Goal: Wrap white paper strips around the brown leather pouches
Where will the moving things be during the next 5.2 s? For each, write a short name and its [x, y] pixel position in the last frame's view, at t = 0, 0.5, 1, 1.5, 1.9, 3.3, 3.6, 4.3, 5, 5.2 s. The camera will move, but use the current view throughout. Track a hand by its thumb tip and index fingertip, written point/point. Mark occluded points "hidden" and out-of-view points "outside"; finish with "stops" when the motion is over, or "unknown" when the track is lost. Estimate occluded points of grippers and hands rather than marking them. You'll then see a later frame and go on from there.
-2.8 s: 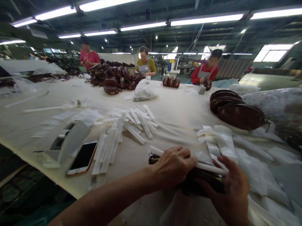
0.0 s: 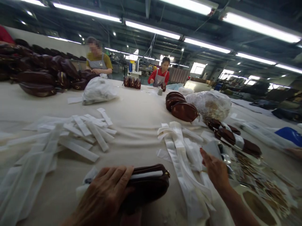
brown oval leather pouch: [134, 187] [134, 186] [135, 194] [129, 198] [133, 194] [139, 195] [137, 208] [141, 189] [135, 192] [135, 191]
narrow folded white paper strip: [132, 178] [131, 179] [133, 177] [116, 183] [115, 181] [143, 168] hidden hidden hidden hidden
wide white paper strip: [186, 160] [186, 155] [142, 178] [128, 196] [135, 185] [139, 193] [141, 188] [152, 174] [144, 173] [141, 175]
left hand: [130, 184]/[134, 169] [128, 185]/[134, 170] [134, 188]/[133, 171] [123, 185]/[124, 163] [132, 191]/[133, 169] [129, 178]/[135, 167] [126, 174]/[131, 164] [138, 165]/[135, 167] [135, 165]/[135, 167] [135, 165]/[134, 166]
right hand: [200, 150]/[202, 163] [184, 144]/[186, 148] [162, 172]/[151, 169] [136, 163]/[129, 165] [130, 164]/[130, 168] [137, 174]/[134, 172] unknown

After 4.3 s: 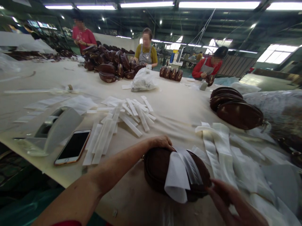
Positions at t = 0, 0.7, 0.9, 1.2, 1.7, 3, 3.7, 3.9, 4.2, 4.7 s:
brown oval leather pouch: [176, 174] [172, 173] [172, 173] [173, 174] [173, 169] [177, 169] stops
wide white paper strip: [190, 166] [183, 162] [179, 162] [178, 161] [177, 159] [177, 161] stops
left hand: [176, 153]/[172, 153] [172, 152]/[171, 153] [172, 152]/[170, 152] [172, 151]/[169, 152] [165, 179]/[174, 175] [179, 179]/[184, 167] [170, 186]/[181, 180] [171, 190]/[179, 182] [170, 192]/[178, 183] [169, 193]/[176, 185]

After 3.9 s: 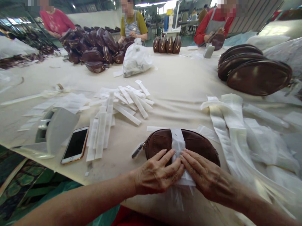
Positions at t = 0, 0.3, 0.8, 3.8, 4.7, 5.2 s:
wide white paper strip: [178, 144] [177, 144] [178, 146] [182, 150] [177, 148] [177, 147]
left hand: [174, 176]/[183, 167] [174, 176]/[182, 167] [173, 178]/[180, 169] [170, 174]/[184, 168] [172, 179]/[179, 171] [173, 182]/[175, 179]
right hand: [194, 172]/[178, 159] [192, 172]/[179, 161] [196, 182]/[180, 166] [182, 183]/[181, 194] [188, 187]/[178, 180] [186, 191]/[176, 182]

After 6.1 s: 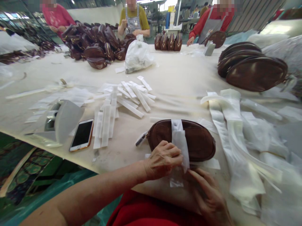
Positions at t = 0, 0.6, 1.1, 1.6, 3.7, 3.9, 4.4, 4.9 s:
left hand: [180, 162]/[180, 160] [182, 165]/[183, 161] [180, 163]/[182, 161] [174, 169]/[179, 165] [172, 160]/[187, 159] [172, 160]/[188, 159] [175, 161]/[185, 159] [179, 163]/[182, 160]
right hand: [196, 183]/[189, 173] [193, 186]/[180, 178] [196, 200]/[183, 192] [190, 157]/[182, 156] unknown

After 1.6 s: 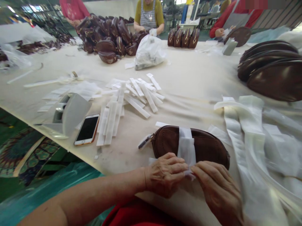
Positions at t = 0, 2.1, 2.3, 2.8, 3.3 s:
brown oval leather pouch: [190, 151] [184, 148] [186, 148] [185, 149] [187, 151]
left hand: [179, 181]/[184, 177] [177, 172]/[194, 173] [178, 172]/[196, 173] [180, 173]/[192, 172] [185, 175]/[188, 173]

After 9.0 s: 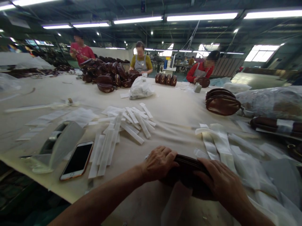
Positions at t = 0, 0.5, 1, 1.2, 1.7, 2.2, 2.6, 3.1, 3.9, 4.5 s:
brown oval leather pouch: [188, 176] [179, 169] [177, 169] [180, 169] [180, 172] [190, 176] [190, 175] [185, 173] [184, 175] [188, 172]
narrow folded white paper strip: [133, 133] [137, 136] [131, 134] [136, 132] [136, 128] [192, 153] [189, 162] [186, 160] [181, 157] [184, 163]
left hand: [179, 165]/[177, 155] [140, 135]/[144, 135] [124, 130]/[129, 131] [126, 129]/[129, 132] [133, 131]/[131, 128] [179, 156]/[182, 155] [176, 160]/[181, 160] [178, 162]/[183, 157] [192, 174]/[189, 156] [187, 165]/[192, 157]
right hand: [198, 173]/[198, 163] [193, 170]/[193, 162] [191, 171]/[195, 164] [191, 171]/[195, 163] [194, 173]/[193, 162] [196, 171]/[221, 152] [197, 170]/[216, 154] [195, 173]/[199, 154] [195, 173]/[192, 155] [241, 184]/[238, 182]

